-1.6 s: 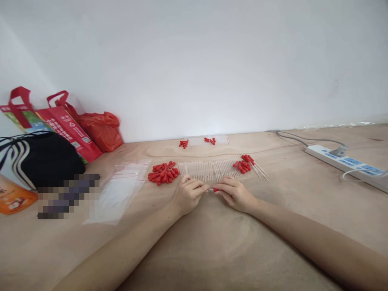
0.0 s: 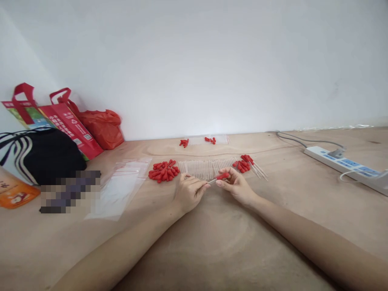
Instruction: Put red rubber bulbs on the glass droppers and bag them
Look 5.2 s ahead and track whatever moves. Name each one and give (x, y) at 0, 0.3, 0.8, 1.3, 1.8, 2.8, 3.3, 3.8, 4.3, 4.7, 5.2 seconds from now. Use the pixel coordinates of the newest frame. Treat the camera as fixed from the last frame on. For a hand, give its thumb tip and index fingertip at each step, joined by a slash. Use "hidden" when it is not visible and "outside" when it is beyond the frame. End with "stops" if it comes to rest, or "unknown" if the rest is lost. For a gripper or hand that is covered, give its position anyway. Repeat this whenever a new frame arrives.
red rubber bulb: (223, 176) (233, 153) (252, 157) hidden hidden hidden hidden hidden hidden hidden hidden
glass dropper tube: (211, 181) (230, 168) (258, 170) hidden hidden hidden hidden hidden hidden hidden hidden
red rubber bulb: hidden hidden hidden (238, 163) (238, 165) (225, 186) (223, 185) (223, 185) (221, 185) (220, 186) (219, 188)
glass dropper tube: hidden hidden hidden hidden hidden hidden (214, 169) (208, 174) (207, 185) (209, 186) (210, 187)
left hand: (209, 184)/(208, 188) (212, 189)/(212, 182) (212, 189)/(211, 188) (211, 190)/(210, 189) (210, 189)/(210, 189) (215, 169)/(212, 169) (219, 168)/(212, 165) (210, 174)/(208, 176) (203, 184)/(209, 184) stops
right hand: (217, 183)/(218, 176) (230, 159)/(226, 157) (251, 159)/(252, 160) (236, 164)/(235, 162) (234, 166)/(237, 162) (224, 188)/(222, 185) (223, 188)/(220, 187) (223, 186)/(220, 185) (221, 187)/(218, 188) (219, 189)/(213, 184) (219, 190)/(214, 189)

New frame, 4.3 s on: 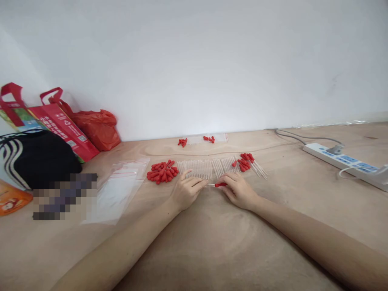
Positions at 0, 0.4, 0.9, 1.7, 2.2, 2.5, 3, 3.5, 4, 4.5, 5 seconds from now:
red rubber bulb: (221, 185) (220, 186) (219, 188) (219, 189) (217, 187) (219, 175) (254, 150) hidden hidden hidden hidden
glass dropper tube: (207, 185) (209, 186) (210, 188) (209, 188) (209, 187) (208, 181) (257, 167) hidden hidden hidden hidden
red rubber bulb: hidden hidden hidden hidden hidden hidden hidden hidden (235, 162) (227, 188) (227, 188)
left hand: (203, 184)/(209, 184) (202, 185)/(210, 185) (202, 187)/(211, 187) (205, 188)/(211, 188) (208, 187)/(212, 186) (209, 185)/(212, 181) (208, 185)/(209, 182) (208, 186)/(209, 184) (206, 185)/(207, 183) (219, 167)/(212, 168) (217, 162)/(212, 163)
right hand: (221, 187)/(218, 188) (219, 189)/(213, 184) (219, 191)/(214, 189) (215, 193)/(214, 190) (215, 190)/(213, 188) (213, 180)/(214, 176) (252, 153)/(254, 149) (240, 160)/(241, 156) (234, 166)/(232, 165) (227, 194)/(227, 189) (226, 193)/(223, 189)

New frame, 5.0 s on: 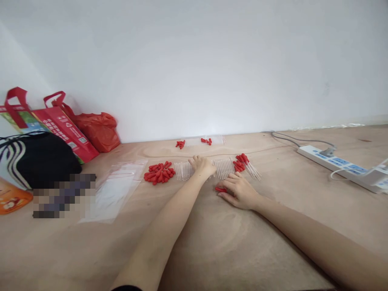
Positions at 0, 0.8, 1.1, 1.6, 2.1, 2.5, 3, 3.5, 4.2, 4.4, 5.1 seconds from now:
red rubber bulb: (221, 189) (211, 184) (211, 184) (210, 186) (210, 187) (210, 188) (210, 189) (209, 190) (241, 144) (256, 153) hidden
glass dropper tube: (213, 169) (199, 185) (199, 185) (200, 186) (201, 187) (201, 188) (201, 189) (201, 190) (243, 160) (259, 168) hidden
left hand: (213, 164)/(208, 165) (195, 185)/(198, 185) (196, 185)/(199, 185) (196, 186)/(200, 186) (194, 187)/(202, 187) (194, 187)/(203, 188) (196, 188)/(203, 189) (197, 189)/(204, 190) (201, 187)/(202, 181) (202, 188)/(203, 185) (202, 188)/(203, 187)
right hand: (220, 194)/(217, 190) (210, 186)/(207, 185) (210, 187)/(205, 186) (210, 190)/(205, 187) (211, 190)/(206, 188) (210, 192)/(206, 190) (207, 193)/(205, 191) (206, 194)/(205, 193) (237, 149)/(238, 141) (252, 155)/(256, 153) (237, 161)/(241, 161)

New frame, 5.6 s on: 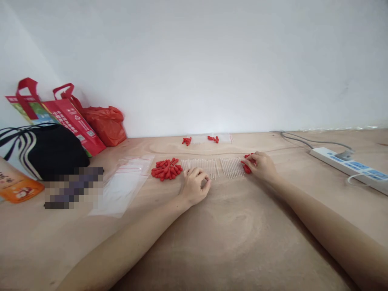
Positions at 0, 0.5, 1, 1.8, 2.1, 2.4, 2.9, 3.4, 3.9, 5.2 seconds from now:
red rubber bulb: (246, 164) (247, 163) (242, 161) (221, 181) (222, 181) (222, 183) (221, 185) (221, 188) (220, 184) (264, 154)
glass dropper tube: hidden (221, 166) (221, 157) (208, 180) (210, 180) (211, 182) (211, 185) (211, 187) (210, 184) (270, 169)
left hand: (208, 180)/(208, 182) (224, 164)/(218, 163) (220, 161)/(218, 163) (201, 181)/(208, 180) (204, 183)/(211, 180) (202, 183)/(212, 182) (201, 184)/(211, 184) (204, 186)/(211, 186) (207, 185)/(212, 186) (209, 184)/(210, 185)
right hand: (244, 160)/(246, 162) (245, 161)/(246, 164) (242, 163)/(240, 161) (223, 184)/(217, 183) (220, 184)/(215, 183) (220, 185)/(216, 185) (219, 189)/(217, 189) (217, 190)/(217, 190) (215, 187)/(215, 185) (258, 155)/(259, 155)

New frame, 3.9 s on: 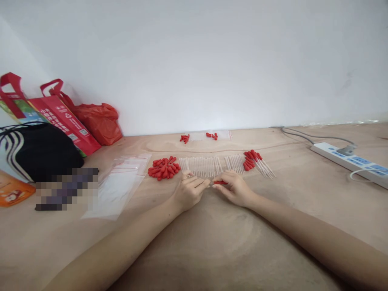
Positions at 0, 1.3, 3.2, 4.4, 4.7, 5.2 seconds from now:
red rubber bulb: (219, 183) (264, 151) hidden hidden hidden hidden
glass dropper tube: (209, 184) (270, 166) hidden hidden hidden hidden
red rubber bulb: hidden hidden (248, 159) (218, 186) (219, 189) (219, 191)
glass dropper tube: hidden hidden (206, 183) (207, 186) (208, 188) (209, 191)
right hand: (214, 186)/(213, 185) (257, 152)/(259, 152) (247, 164)/(246, 165) (217, 189)/(212, 188) (218, 192)/(215, 191) (219, 194)/(213, 193)

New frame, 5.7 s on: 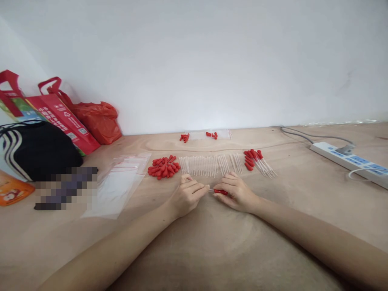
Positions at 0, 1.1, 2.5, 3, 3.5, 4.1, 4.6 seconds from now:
red rubber bulb: hidden hidden (249, 163) (248, 163) (230, 169) (220, 182) (220, 184)
glass dropper tube: hidden hidden hidden (229, 162) (208, 173) (208, 181) (209, 183)
left hand: (202, 190)/(211, 191) (207, 189)/(208, 176) (226, 166)/(226, 165) (235, 161)/(229, 158) (203, 174)/(207, 174) (199, 182)/(207, 182) (204, 184)/(210, 183)

